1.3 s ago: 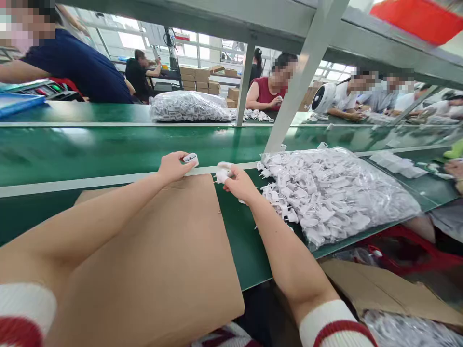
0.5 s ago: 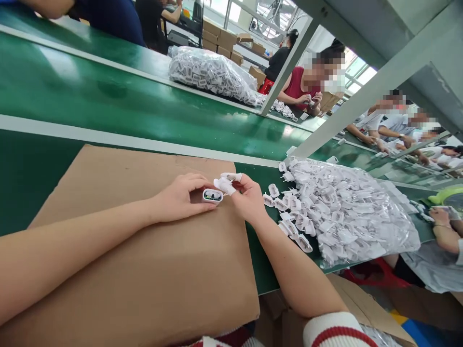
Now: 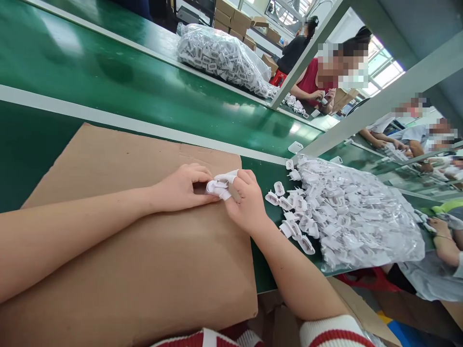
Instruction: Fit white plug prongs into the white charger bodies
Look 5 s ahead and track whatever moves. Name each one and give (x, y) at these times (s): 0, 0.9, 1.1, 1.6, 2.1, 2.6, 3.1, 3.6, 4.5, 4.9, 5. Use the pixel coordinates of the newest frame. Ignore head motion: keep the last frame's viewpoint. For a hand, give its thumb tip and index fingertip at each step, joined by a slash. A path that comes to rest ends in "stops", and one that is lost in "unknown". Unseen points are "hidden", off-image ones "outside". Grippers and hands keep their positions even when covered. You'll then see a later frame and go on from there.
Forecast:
white charger body: (213, 189) (218, 194) (226, 199) (262, 142) (227, 116) (229, 104) stops
white plug prong cap: (218, 185) (223, 189) (233, 193) (270, 131) (232, 107) (233, 93) stops
white charger body: (295, 147) (295, 147) (295, 147) (295, 147) (295, 147) (295, 147) (295, 147) (258, 127) (215, 175) (219, 178) (219, 178)
white plug prong cap: (272, 199) (272, 199) (272, 199) (272, 199) (272, 199) (262, 189) (251, 178) (232, 196) (242, 187) (235, 183) (234, 184)
left hand: (221, 199)/(216, 192) (222, 199)/(218, 192) (221, 198)/(216, 191) (225, 143)/(215, 136) (217, 126)/(199, 111) (221, 113)/(208, 102) (214, 123)/(218, 101) (239, 132)/(236, 118) (221, 186)/(217, 175) (219, 189)/(219, 181) (221, 189)/(218, 180)
right hand: (224, 189)/(220, 189) (225, 190)/(221, 187) (222, 190)/(218, 186) (214, 174)/(226, 158) (203, 187)/(208, 173) (236, 186)/(241, 169) (253, 184)/(245, 177) (225, 208)/(228, 193) (242, 180)/(237, 168) (230, 182)/(233, 169) (231, 184)/(229, 173)

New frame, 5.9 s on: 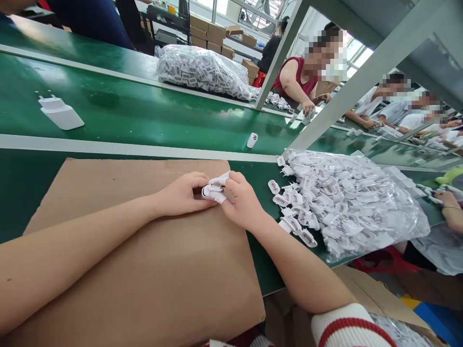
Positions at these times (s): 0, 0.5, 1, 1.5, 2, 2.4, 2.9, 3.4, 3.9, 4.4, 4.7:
white charger body: (208, 193) (208, 194) (208, 195) (211, 196) (223, 171) (190, 123) outside stops
white plug prong cap: (216, 188) (214, 188) (213, 187) (215, 190) (215, 157) (182, 114) (161, 110) stops
white charger body: (252, 141) (252, 141) (252, 141) (252, 141) (252, 141) (252, 141) (202, 126) (205, 188) (207, 195) stops
white plug prong cap: hidden hidden hidden hidden hidden (266, 182) (245, 175) (236, 176) (222, 181) (217, 186) (211, 190)
left hand: (218, 202)/(211, 198) (218, 202)/(212, 199) (219, 202)/(212, 199) (219, 203)/(214, 198) (211, 173)/(203, 166) (188, 123)/(170, 128) (206, 123)/(193, 127) (213, 196)/(207, 179) (213, 204)/(211, 197) (213, 205)/(213, 197) (214, 205)/(211, 200)
right hand: (219, 195)/(216, 195) (221, 193)/(219, 198) (222, 194)/(220, 194) (220, 194)/(216, 193) (232, 193)/(236, 171) (274, 190)/(271, 181) (248, 185)/(250, 179) (236, 184)/(240, 169) (219, 189)/(223, 175) (217, 192)/(217, 183) (219, 197)/(213, 200)

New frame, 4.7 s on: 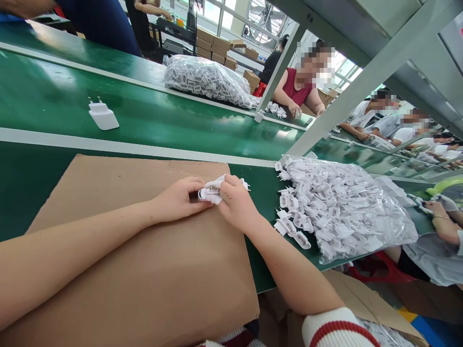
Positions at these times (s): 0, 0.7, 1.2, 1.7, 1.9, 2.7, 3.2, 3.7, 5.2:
white charger body: (205, 196) (206, 195) (205, 194) (210, 194) (209, 193) (208, 197) (211, 196) (232, 189) (178, 125)
white plug prong cap: (212, 190) (210, 190) (209, 188) (214, 188) (214, 186) (213, 191) (213, 188) (227, 179) (175, 113)
white plug prong cap: (245, 184) (245, 184) (245, 184) (245, 184) (245, 184) (245, 184) (245, 184) (243, 184) (227, 184)
left hand: (214, 204)/(211, 200) (214, 203)/(211, 199) (213, 203)/(209, 200) (214, 202)/(209, 200) (214, 202)/(208, 201) (215, 203)/(210, 201) (214, 202)/(209, 200) (215, 189)/(210, 180) (200, 145)/(203, 144)
right hand: (219, 196)/(213, 199) (219, 195)/(210, 197) (220, 194)/(209, 195) (221, 196)/(209, 196) (220, 196)/(211, 198) (220, 194)/(215, 198) (218, 194)/(211, 195) (231, 190)/(238, 173) (229, 193)/(223, 188)

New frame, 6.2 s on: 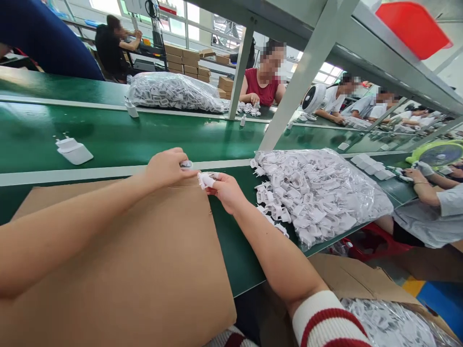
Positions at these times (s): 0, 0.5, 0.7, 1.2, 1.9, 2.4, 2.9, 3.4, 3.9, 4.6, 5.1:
white charger body: (187, 166) (172, 209) (171, 209) (167, 209) (166, 210) (166, 209) (167, 210) (168, 210) (168, 211) (168, 210) (165, 214)
white plug prong cap: (205, 179) (192, 192) (190, 192) (179, 199) stops
left hand: (200, 172)/(185, 170) (191, 213)/(189, 202) (191, 213)/(190, 204) (188, 213)/(184, 211) (188, 213)/(183, 213) (189, 212)/(182, 212) (189, 213)/(182, 213) (190, 213)/(181, 212) (188, 214)/(185, 210) (188, 215)/(184, 210) (177, 207)/(174, 217)
right hand: (199, 180)/(202, 178) (192, 194)/(196, 182) (190, 192)/(194, 182) (192, 205)/(188, 209) (193, 204)/(184, 209) (195, 204)/(184, 205) (195, 205)/(187, 209) (195, 204)/(190, 207) (184, 209)/(182, 205) (190, 209)/(181, 204) (181, 212)/(188, 208)

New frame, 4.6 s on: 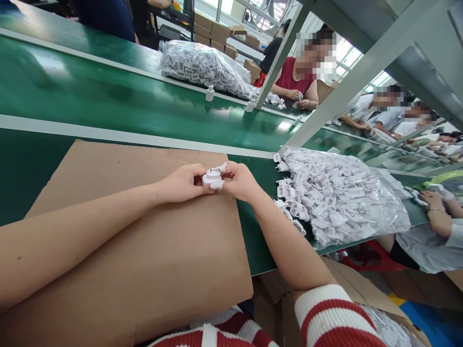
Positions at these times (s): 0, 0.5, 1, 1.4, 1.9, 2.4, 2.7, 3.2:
white charger body: (211, 181) (211, 185) (211, 183) (211, 177) (207, 182) (208, 180) (207, 185) (189, 136)
white plug prong cap: (213, 174) (214, 176) (214, 176) (218, 175) (221, 181) (224, 177) (214, 188) (187, 128)
left hand: (216, 191)/(210, 187) (209, 181)/(203, 191) unknown
right hand: (217, 186)/(210, 180) (211, 187)/(215, 186) (209, 184)/(208, 177) (215, 180)/(213, 173) (222, 185)/(222, 177) (223, 184)/(225, 174) (211, 184)/(211, 171) (201, 197)/(199, 183)

